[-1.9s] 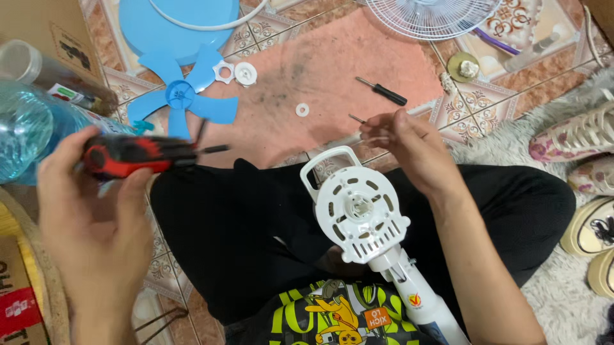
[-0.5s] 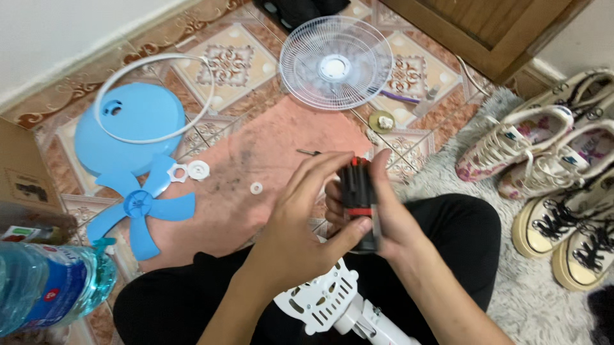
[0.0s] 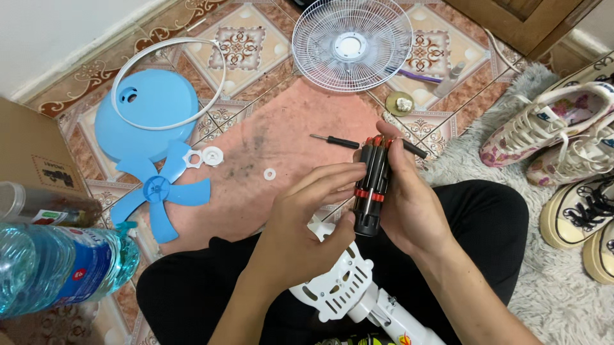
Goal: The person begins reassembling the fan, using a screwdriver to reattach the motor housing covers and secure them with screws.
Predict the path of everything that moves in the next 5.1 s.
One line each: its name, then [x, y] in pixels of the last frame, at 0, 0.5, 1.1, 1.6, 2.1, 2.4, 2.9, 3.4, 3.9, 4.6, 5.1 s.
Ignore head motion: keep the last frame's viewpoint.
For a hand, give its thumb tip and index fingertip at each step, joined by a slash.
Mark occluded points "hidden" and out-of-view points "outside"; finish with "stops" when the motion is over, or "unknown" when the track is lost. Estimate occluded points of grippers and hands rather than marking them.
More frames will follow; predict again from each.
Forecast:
red and black multi-bit screwdriver: [371, 187] [381, 183] [369, 213] [356, 217] [357, 214] [344, 218] [375, 191] [364, 169] [321, 210] [308, 222] [262, 239]
left hand: [349, 218]/[369, 175] [367, 224]/[364, 186] [362, 222]/[365, 217] [295, 146]/[291, 145] [297, 130]/[305, 133] [300, 135]/[310, 136] [257, 172]/[218, 134] [360, 216]/[343, 177] [355, 270]/[325, 261] [334, 283]/[304, 265] [301, 282]/[273, 283]
right hand: [400, 146]/[379, 128] [381, 151]/[355, 152] [356, 188]/[331, 174] [346, 189]/[319, 182] [346, 195]/[325, 177] [328, 219]/[328, 159] [381, 217]/[361, 173] [372, 70]/[354, 114] [323, 241]/[312, 180] [301, 282]/[275, 187] [395, 301]/[376, 227]

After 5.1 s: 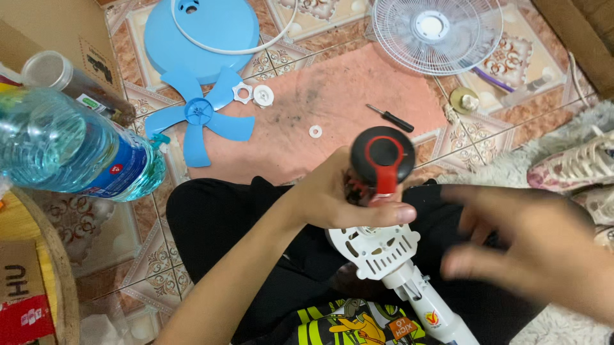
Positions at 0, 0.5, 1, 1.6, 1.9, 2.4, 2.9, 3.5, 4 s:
red and black multi-bit screwdriver: [376, 171] [374, 160] [386, 100] [377, 115] [392, 106] [391, 97] [393, 93] [398, 91] [386, 100]
white fan motor housing with stand neck: [378, 242] [378, 229] [392, 188] [375, 197] [380, 175] stops
left hand: [412, 221]/[375, 215] [421, 206]/[382, 206] [438, 146]/[410, 148] [403, 137]/[374, 146] [411, 132]/[381, 137] [412, 124]/[386, 131] [414, 122]/[384, 125] [412, 113]/[399, 129] [410, 112]/[388, 121]
right hand: [449, 274]/[442, 203] [404, 303]/[394, 255] [399, 265]/[410, 221] [389, 254]/[393, 228] [444, 137]/[447, 144] [383, 93]/[417, 87] [407, 106]/[374, 74] [421, 131]/[371, 64] [374, 107]/[400, 94]

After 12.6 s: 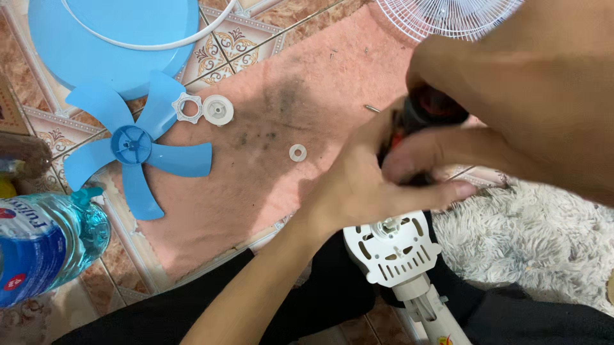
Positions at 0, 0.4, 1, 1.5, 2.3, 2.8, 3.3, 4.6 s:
red and black multi-bit screwdriver: [419, 129] [411, 142] [418, 163] [419, 157] [416, 155] [432, 164] [431, 170] [434, 186]
left hand: [459, 197]/[434, 158] [468, 211]/[451, 162] [464, 204]/[442, 155] [463, 199]/[454, 141] [464, 208]/[435, 135] [470, 206]/[449, 156] [470, 215]/[439, 118] [469, 227]/[455, 177]

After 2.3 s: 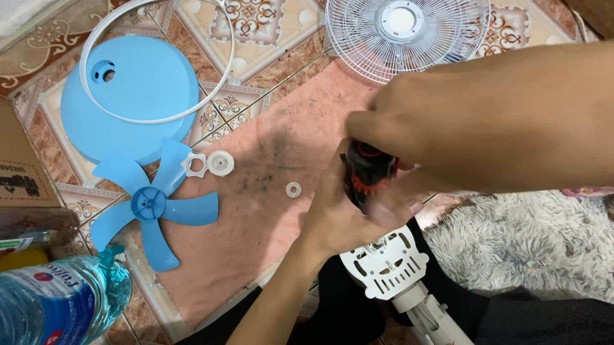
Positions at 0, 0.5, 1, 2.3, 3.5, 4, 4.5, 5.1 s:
red and black multi-bit screwdriver: [370, 172] [381, 177] [379, 182] [388, 195] [392, 201] [377, 175] [381, 195] [392, 187]
left hand: [415, 209]/[385, 155] [419, 206]/[397, 169] [418, 213]/[380, 141] [425, 224]/[408, 185] [426, 232]/[400, 183] [425, 223]/[397, 161] [423, 222]/[394, 155] [426, 227]/[396, 163]
right hand: [380, 203]/[390, 172] [395, 178]/[390, 175] [386, 193]/[383, 190] [425, 186]/[410, 194] [443, 207]/[382, 203] [428, 183]/[377, 182] [441, 184]/[399, 205] [411, 190]/[379, 181]

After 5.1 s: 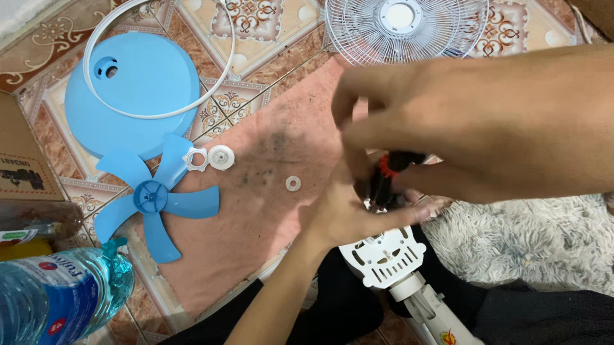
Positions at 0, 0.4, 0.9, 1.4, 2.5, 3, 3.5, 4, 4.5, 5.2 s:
red and black multi-bit screwdriver: [389, 174] [369, 173] [370, 185] [385, 189] [253, 162] [292, 212] [239, 222] [248, 205] [243, 207] [247, 293]
white fan motor housing with stand neck: [385, 254] [385, 254] [385, 254] [385, 254] [385, 254] [381, 242] [415, 146] [340, 116] [408, 223] outside
left hand: [422, 214]/[393, 153] [416, 207]/[409, 181] [409, 202]/[379, 197] [421, 214]/[397, 191] [309, 154]/[299, 147] [322, 212]/[325, 212] [264, 203]/[268, 187] [270, 211]/[255, 210] [269, 215]/[233, 198] outside
right hand: [407, 177]/[376, 168] [402, 159]/[372, 164] [415, 178]/[383, 190] [404, 171]/[399, 195] [430, 174]/[428, 125] [436, 306]/[395, 307] [427, 245]/[445, 208] [390, 192]/[398, 151] [481, 308]/[472, 292] outside

